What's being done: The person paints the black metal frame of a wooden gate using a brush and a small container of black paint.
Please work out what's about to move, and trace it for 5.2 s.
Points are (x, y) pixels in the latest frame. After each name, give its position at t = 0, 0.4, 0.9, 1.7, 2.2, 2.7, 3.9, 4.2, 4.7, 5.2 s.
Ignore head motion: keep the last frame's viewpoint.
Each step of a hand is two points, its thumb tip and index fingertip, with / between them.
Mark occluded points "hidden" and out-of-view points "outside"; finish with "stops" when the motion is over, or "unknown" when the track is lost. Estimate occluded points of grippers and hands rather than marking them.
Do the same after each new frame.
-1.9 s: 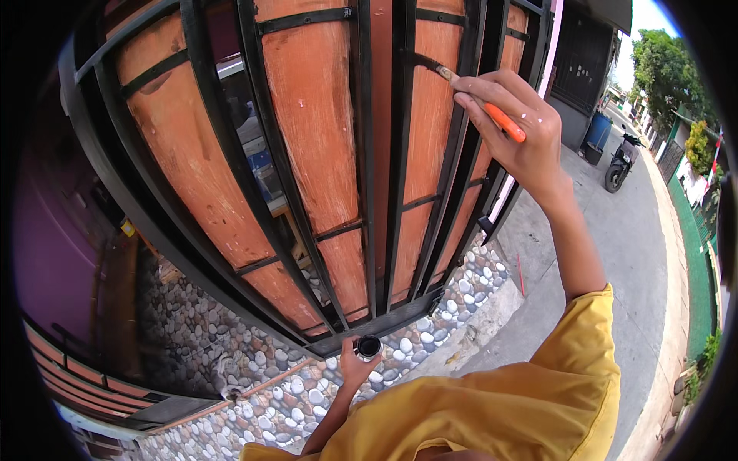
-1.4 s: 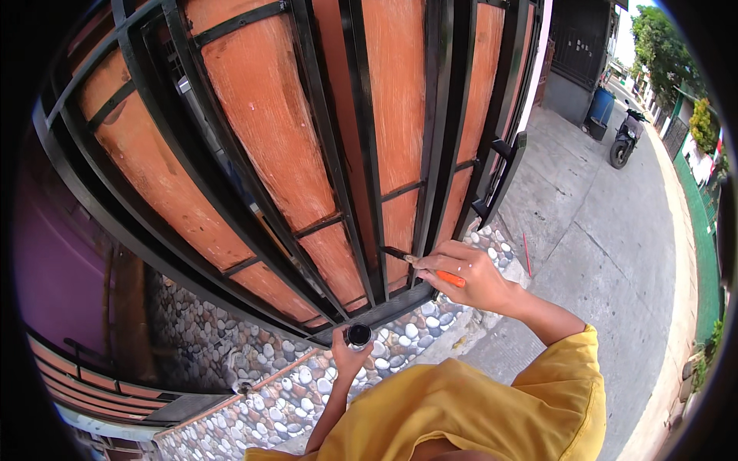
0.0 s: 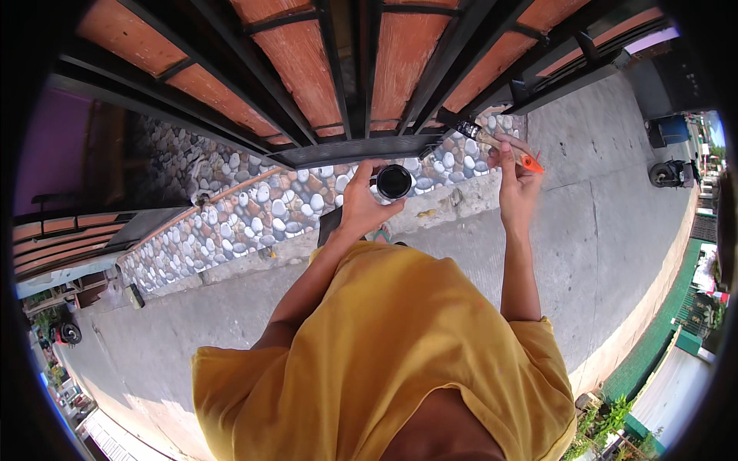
orange-handled paintbrush: (490, 139) (416, 166) (389, 150) (409, 115) (433, 91) (439, 88) (476, 41) (419, 83) (452, 69) (442, 85)
small container of black paint: (392, 183) (355, 175) (322, 162) (309, 159) (310, 160) (316, 164) stops
left hand: (402, 196)/(385, 166) (362, 188)/(357, 155) (324, 177)/(330, 145) (313, 175)/(316, 144) (313, 175)/(318, 143) stops
right hand: (500, 145)/(493, 137) (413, 172)/(417, 159) (384, 156)/(391, 143) (407, 115)/(415, 105) (423, 93)/(429, 84) (431, 88)/(439, 78) (463, 44)/(472, 31) (415, 90)/(423, 66) (443, 70)/(451, 56) (435, 88)/(442, 75)

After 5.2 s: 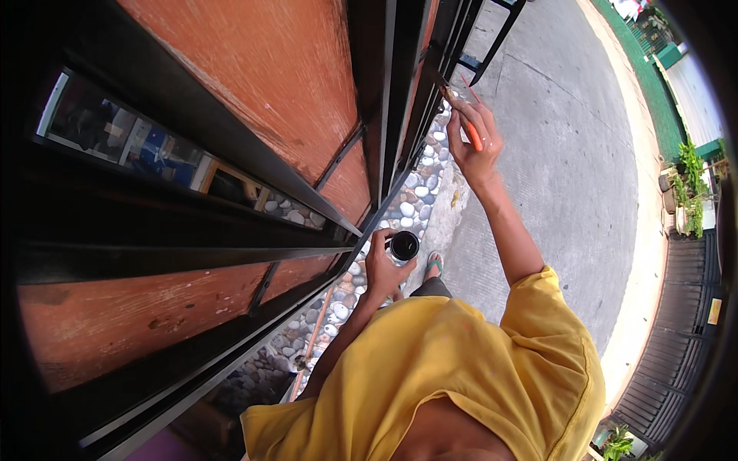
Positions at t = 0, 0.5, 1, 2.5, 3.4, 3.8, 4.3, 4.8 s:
orange-handled paintbrush: (458, 109) (474, 109) (451, 132) (466, 55) (481, 42) (482, 38) (488, 26) outside
right hand: (452, 115)/(455, 103) (466, 119)/(466, 108) (452, 133)/(451, 124) (459, 62)/(458, 56) (473, 38)/(472, 34) (472, 33)/(475, 35) (472, 23)/(476, 23) outside

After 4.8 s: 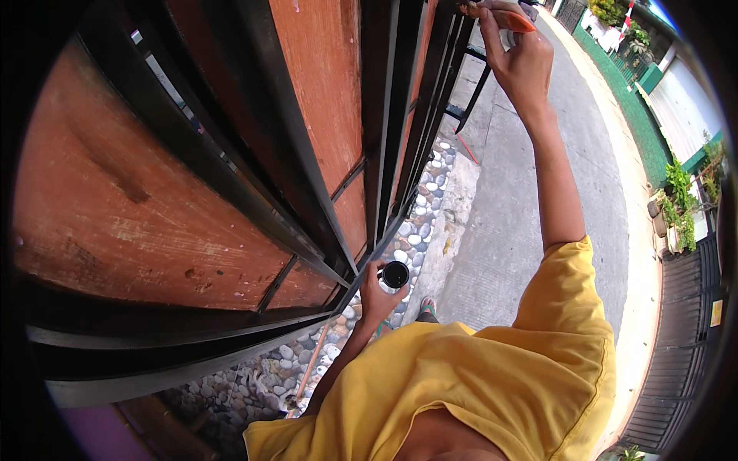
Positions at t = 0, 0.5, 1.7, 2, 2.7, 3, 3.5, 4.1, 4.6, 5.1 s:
orange-handled paintbrush: (494, 15) (450, 113) (461, 94) outside outside outside outside outside outside (494, 21)
right hand: (480, 13)/(485, 6) (453, 115)/(446, 99) (464, 104)/(457, 88) outside outside (490, 9)/outside outside outside outside (477, 13)/(484, 8)

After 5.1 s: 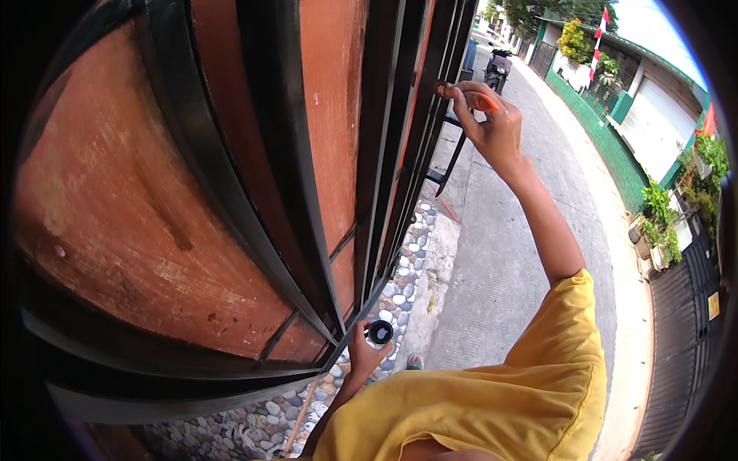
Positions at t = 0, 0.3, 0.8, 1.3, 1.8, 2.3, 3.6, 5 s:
orange-handled paintbrush: (466, 97) (499, 53) (497, 62) (485, 15) (460, 10) outside outside (476, 1)
small container of black paint: (378, 333) (381, 332) (379, 332) (389, 315) (397, 315) (390, 319) (384, 320) (382, 324)
left hand: (390, 340)/(371, 324) (392, 340)/(373, 324) (391, 340)/(371, 322) (401, 321)/(382, 305) (408, 323)/(390, 304) (402, 327)/(385, 307) (397, 330)/(378, 310) (394, 332)/(375, 313)
right hand: (452, 91)/(458, 85) (486, 50)/(489, 46) (489, 67)/(489, 56) (488, 29)/outside (472, 17)/outside (489, 23)/outside outside (477, 8)/outside

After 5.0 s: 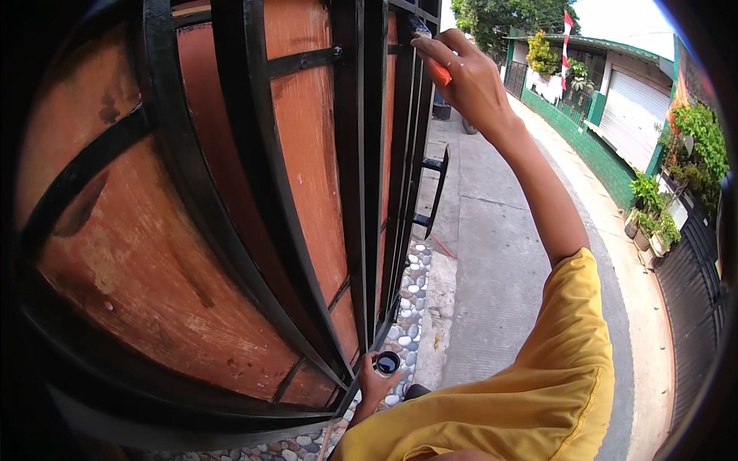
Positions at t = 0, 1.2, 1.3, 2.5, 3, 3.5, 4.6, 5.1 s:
orange-handled paintbrush: (428, 54) (446, 65) (459, 67) (473, 56) (459, 48) (465, 54) (446, 57) (432, 67)
small container of black paint: (386, 364) (386, 367) (387, 368) (389, 367) (386, 369) (381, 375) (377, 345) (385, 336)
left hand: (399, 370)/(379, 355) (399, 373)/(379, 359) (399, 373)/(379, 359) (401, 373)/(380, 358) (399, 375)/(378, 361) (396, 380)/(375, 366) (391, 345)/(367, 338) (398, 332)/(373, 331)
right hand: (430, 61)/(412, 40) (430, 59)/(431, 41) (435, 61)/(440, 44) (474, 36)/(472, 56) (454, 21)/(448, 45) (467, 27)/(458, 51) (451, 45)/(444, 60) (430, 45)/(430, 67)

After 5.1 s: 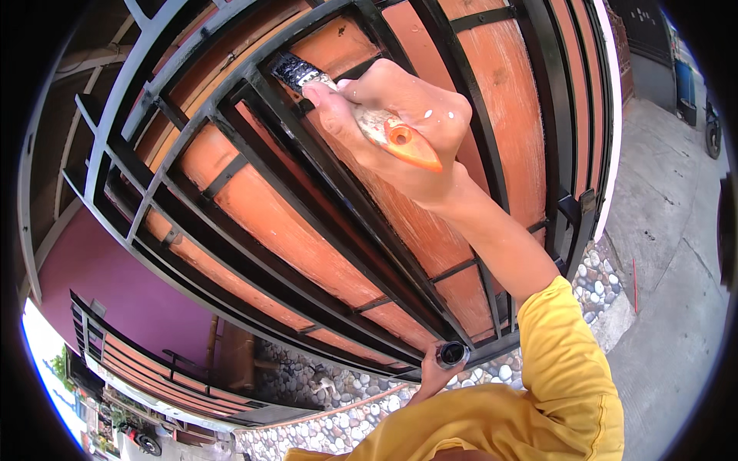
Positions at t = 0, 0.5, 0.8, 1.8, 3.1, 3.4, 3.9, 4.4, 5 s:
orange-handled paintbrush: (355, 112) (380, 81) (369, 78) (366, 88) (448, 226) (430, 158) (439, 194) (395, 146) (389, 142)
small container of black paint: (451, 355) (452, 358) (454, 359) (455, 362) (458, 371) (459, 377) (448, 390) (449, 412) (459, 418)
left hand: (464, 361)/(447, 344) (466, 363)/(448, 347) (466, 364)/(448, 348) (469, 366)/(450, 350) (473, 375)/(453, 361) (473, 382)/(455, 368) (463, 394)/(444, 380) (466, 414)/(445, 402) (476, 416)/(453, 409)
right hand: (304, 96)/(353, 112) (408, 32)/(375, 72) (390, 34)/(358, 72) (384, 35)/(349, 84) (438, 202)/(435, 225) (429, 135)/(400, 149) (419, 189)/(428, 205) (390, 117)/(391, 147) (395, 110)/(397, 137)

